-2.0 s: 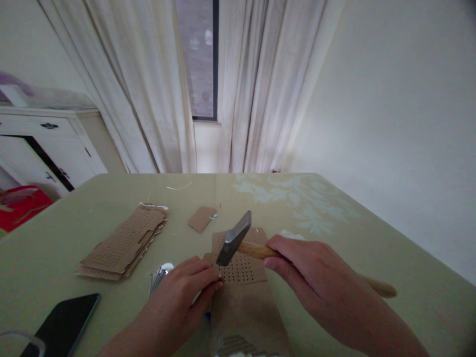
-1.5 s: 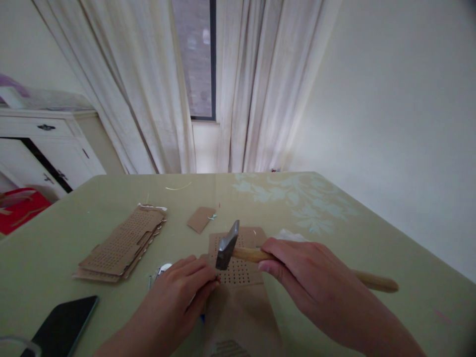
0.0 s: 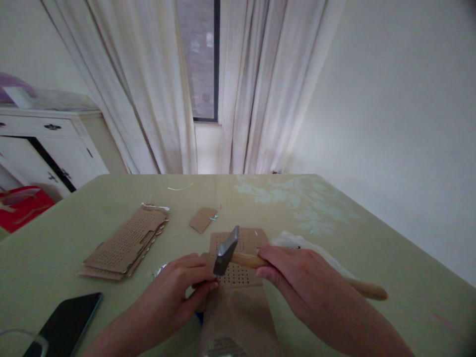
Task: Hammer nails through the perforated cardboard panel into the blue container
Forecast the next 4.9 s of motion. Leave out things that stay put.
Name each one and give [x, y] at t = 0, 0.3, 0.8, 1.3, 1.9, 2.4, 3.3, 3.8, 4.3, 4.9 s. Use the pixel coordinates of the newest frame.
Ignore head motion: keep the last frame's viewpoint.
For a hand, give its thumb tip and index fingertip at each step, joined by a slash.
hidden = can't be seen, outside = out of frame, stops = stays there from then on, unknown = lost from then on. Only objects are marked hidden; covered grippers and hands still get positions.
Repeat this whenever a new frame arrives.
wooden-handled hammer: [277, 266] [271, 254] [268, 263] [268, 265] [269, 267] [269, 266] [269, 267] [268, 269] [273, 263] [274, 271]
perforated cardboard panel: [237, 296] [237, 296] [239, 297] [236, 298] [234, 298] [234, 299] [233, 300] [230, 301] stops
steel nail: [216, 281] [208, 278] [196, 281] [177, 275] [188, 277] [199, 278] [210, 286] [201, 288] [199, 296] [196, 298]
left hand: [214, 280]/[215, 296] [212, 275]/[208, 291] [211, 270]/[205, 286] [202, 267]/[195, 281] [203, 269]/[198, 285] [206, 276]/[201, 287] [215, 287]/[207, 301] [211, 284]/[204, 297] [211, 289]/[209, 300] [209, 290]/[212, 298]
right hand: [258, 268]/[263, 279] [260, 255]/[267, 262] [254, 270]/[263, 274] [253, 272]/[262, 275] [251, 283]/[260, 274] [252, 286]/[261, 275] [252, 285]/[262, 278] [251, 283]/[263, 282] [259, 263]/[272, 282] [249, 274]/[261, 289]

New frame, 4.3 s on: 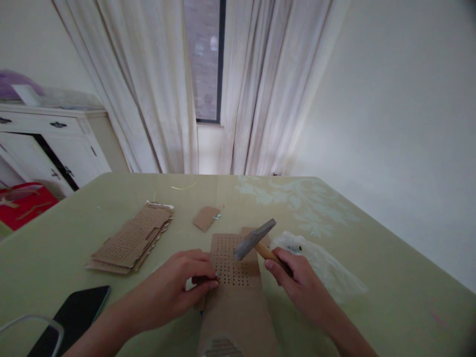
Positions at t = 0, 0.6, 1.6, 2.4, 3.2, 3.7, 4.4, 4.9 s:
wooden-handled hammer: [276, 261] [278, 267] [275, 274] [275, 266] [271, 234] [263, 250] [270, 258] [271, 256]
perforated cardboard panel: [235, 296] [235, 296] [234, 299] [236, 297] [240, 285] [248, 279] [239, 287] [236, 290]
blue container: [204, 312] [204, 312] [204, 312] [204, 312] [204, 312] [221, 312] [212, 305] hidden
steel nail: [216, 280] [213, 282] hidden hidden [221, 288] stops
left hand: [217, 283]/[215, 294] [215, 284]/[217, 292] [213, 307]/[212, 290] [211, 320]/[217, 279] [187, 338]/[204, 264] [198, 330]/[219, 258] [208, 300]/[226, 264] [193, 279]/[203, 260]
right hand: [263, 260]/[275, 279] [254, 269]/[265, 284] [251, 275]/[261, 287] [250, 267]/[259, 277] [253, 236]/[265, 243] [241, 263]/[252, 254] [243, 256]/[257, 247] [242, 261]/[254, 250]

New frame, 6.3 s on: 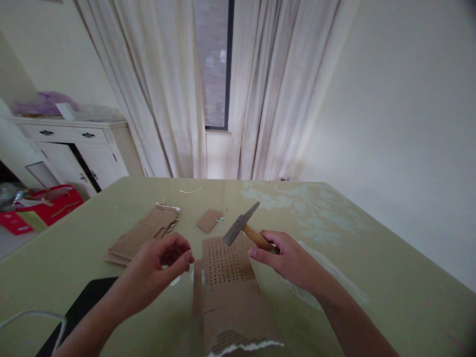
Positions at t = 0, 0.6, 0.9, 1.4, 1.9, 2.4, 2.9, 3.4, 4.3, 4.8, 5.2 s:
wooden-handled hammer: [272, 248] [273, 265] [274, 265] [274, 266] [270, 274] [269, 274] [268, 286] [273, 278] [284, 269] stops
steel nail: [189, 261] [214, 278] [214, 280] [214, 278] [217, 280] [217, 279] [216, 283] [214, 287] stops
steel nail: hidden hidden hidden hidden hidden hidden hidden hidden [200, 263] [215, 274] [215, 276]
left hand: [194, 255]/[189, 262] [211, 279]/[210, 281] [210, 281]/[210, 282] [212, 280]/[214, 280] [212, 282]/[216, 288] [212, 286]/[215, 289] [218, 300]/[214, 276] [214, 293]/[210, 268] [194, 263]/[196, 262] [214, 274]/[214, 278] [215, 275]/[214, 279]
right hand: [247, 250]/[261, 257] [249, 263]/[262, 275] [250, 262]/[261, 275] [250, 261]/[259, 274] [248, 271]/[259, 286] [247, 272]/[257, 289] [244, 283]/[252, 295] [248, 276]/[255, 292] [257, 266]/[264, 276] stops

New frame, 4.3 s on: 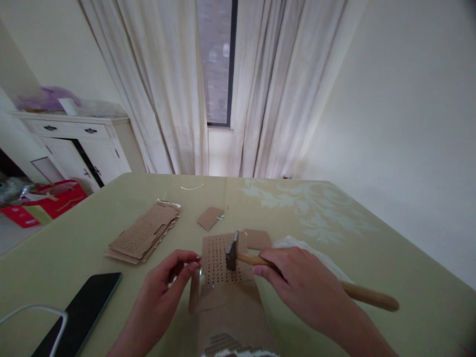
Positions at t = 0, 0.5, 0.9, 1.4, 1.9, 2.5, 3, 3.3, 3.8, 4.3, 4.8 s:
wooden-handled hammer: [286, 270] [287, 271] [287, 271] [278, 261] [276, 282] [275, 276] [272, 282] [288, 274] [287, 271] stops
steel nail: [199, 261] [215, 273] [215, 275] [218, 275] [220, 283] [219, 286] [219, 286] [219, 286] [219, 286] [219, 286] hidden
steel nail: hidden hidden hidden hidden hidden hidden hidden hidden hidden [204, 263] [222, 273]
left hand: [193, 261]/[196, 260] [214, 273]/[214, 276] [214, 274]/[214, 277] [214, 276]/[216, 278] [216, 278]/[218, 285] [221, 296]/[220, 277] [221, 299]/[220, 274] [182, 257]/[183, 258] [179, 259]/[181, 264] [201, 258]/[201, 259] [220, 274]/[224, 276]
right hand: [258, 265]/[265, 277] [257, 265]/[265, 276] [256, 266]/[265, 277] [253, 260]/[261, 276] [250, 275]/[258, 289] [248, 276]/[256, 291] [250, 282]/[258, 297] [258, 271]/[268, 285] [258, 268]/[266, 278] [261, 265]/[269, 277] [261, 265]/[270, 278]

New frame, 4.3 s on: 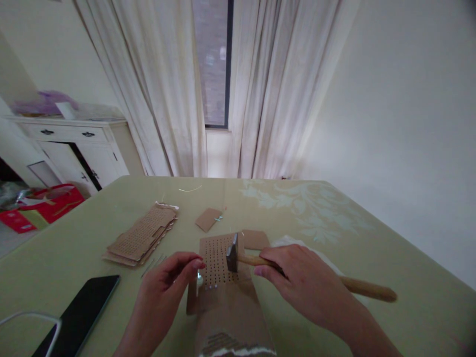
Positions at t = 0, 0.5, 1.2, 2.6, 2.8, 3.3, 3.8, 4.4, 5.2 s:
wooden-handled hammer: [286, 269] [286, 267] [285, 269] [284, 265] [280, 272] [282, 268] [280, 270] [276, 273] [273, 276]
steel nail: [202, 264] [220, 273] [220, 274] [222, 276] [222, 278] [222, 276] [221, 276] [221, 282] [220, 285]
left hand: [199, 258]/[199, 259] [217, 273]/[222, 276] [217, 274]/[221, 277] [220, 276]/[224, 279] [217, 277]/[223, 282] [220, 278]/[223, 282] [219, 279]/[222, 285] [220, 283]/[221, 287] [222, 292]/[220, 268]
right hand: [258, 264]/[266, 275] [258, 264]/[267, 277] [256, 268]/[265, 280] [256, 261]/[264, 273] [252, 269]/[262, 284] [254, 266]/[262, 279] [252, 269]/[259, 283] [251, 271]/[262, 286] [248, 277]/[256, 290]

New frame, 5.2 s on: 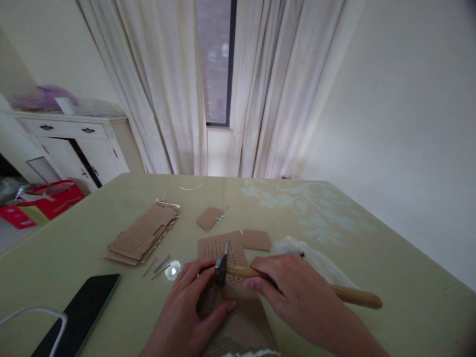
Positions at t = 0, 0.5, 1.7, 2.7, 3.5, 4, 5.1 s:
wooden-handled hammer: [276, 279] [288, 272] [289, 270] [287, 272] [283, 281] [281, 279] [295, 270]
steel nail: hidden [168, 259] [222, 276] [226, 279] [227, 290] hidden [227, 290]
left hand: [224, 293]/[222, 269] [162, 266]/[165, 272] [220, 276]/[220, 277] [223, 281]/[224, 285] [225, 286]/[226, 291] [229, 300]/[225, 274] [147, 261]/[153, 264]
right hand: [251, 278]/[259, 292] [259, 269]/[268, 282] [261, 266]/[269, 278] [259, 268]/[269, 284] [257, 280]/[266, 293] [255, 280]/[263, 292] [265, 266]/[276, 280]

